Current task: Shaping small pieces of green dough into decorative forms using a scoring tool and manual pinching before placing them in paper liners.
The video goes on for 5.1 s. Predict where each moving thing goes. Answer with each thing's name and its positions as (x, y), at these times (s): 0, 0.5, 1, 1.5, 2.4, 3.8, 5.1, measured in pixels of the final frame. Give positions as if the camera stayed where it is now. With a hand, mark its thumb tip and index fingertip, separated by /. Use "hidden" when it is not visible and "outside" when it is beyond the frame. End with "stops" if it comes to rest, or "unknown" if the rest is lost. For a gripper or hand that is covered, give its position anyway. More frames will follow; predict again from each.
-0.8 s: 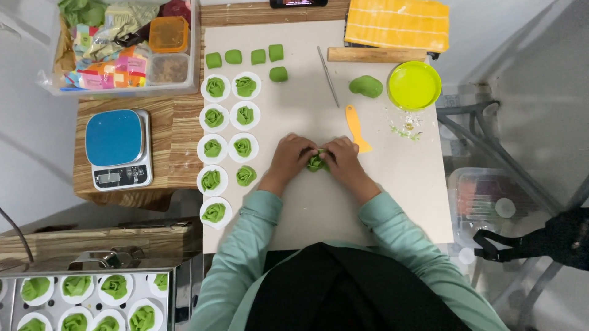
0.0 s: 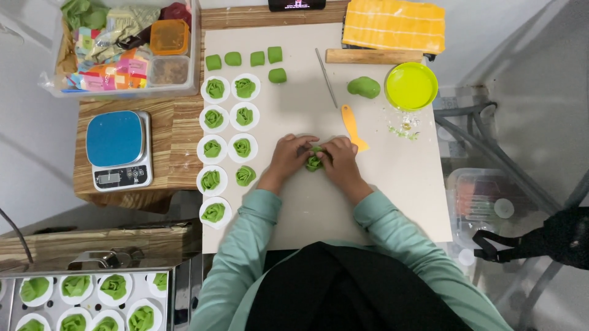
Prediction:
left hand: (311, 152)/(317, 139) (312, 152)/(315, 148) (305, 152)/(312, 144) (302, 157)/(310, 147) (300, 165)/(308, 149) (303, 164)/(307, 152) (297, 169)/(304, 160)
right hand: (317, 152)/(321, 151) (321, 152)/(322, 155) (322, 155)/(321, 157) (322, 156)/(321, 159) (324, 163)/(323, 163) (328, 168)/(326, 164) (327, 157)/(329, 153)

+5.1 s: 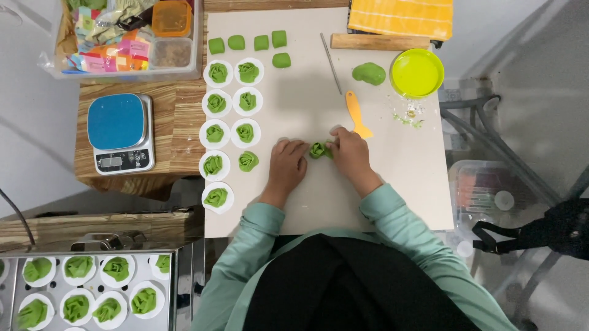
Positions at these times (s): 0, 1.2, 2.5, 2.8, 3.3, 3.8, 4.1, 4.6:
left hand: (300, 155)/(308, 146) (326, 155)/(320, 158) (326, 150)/(322, 154) (322, 150)/(321, 155) (322, 147)/(321, 155) (321, 149)/(320, 156) (319, 151)/(320, 158) (316, 158)/(316, 165)

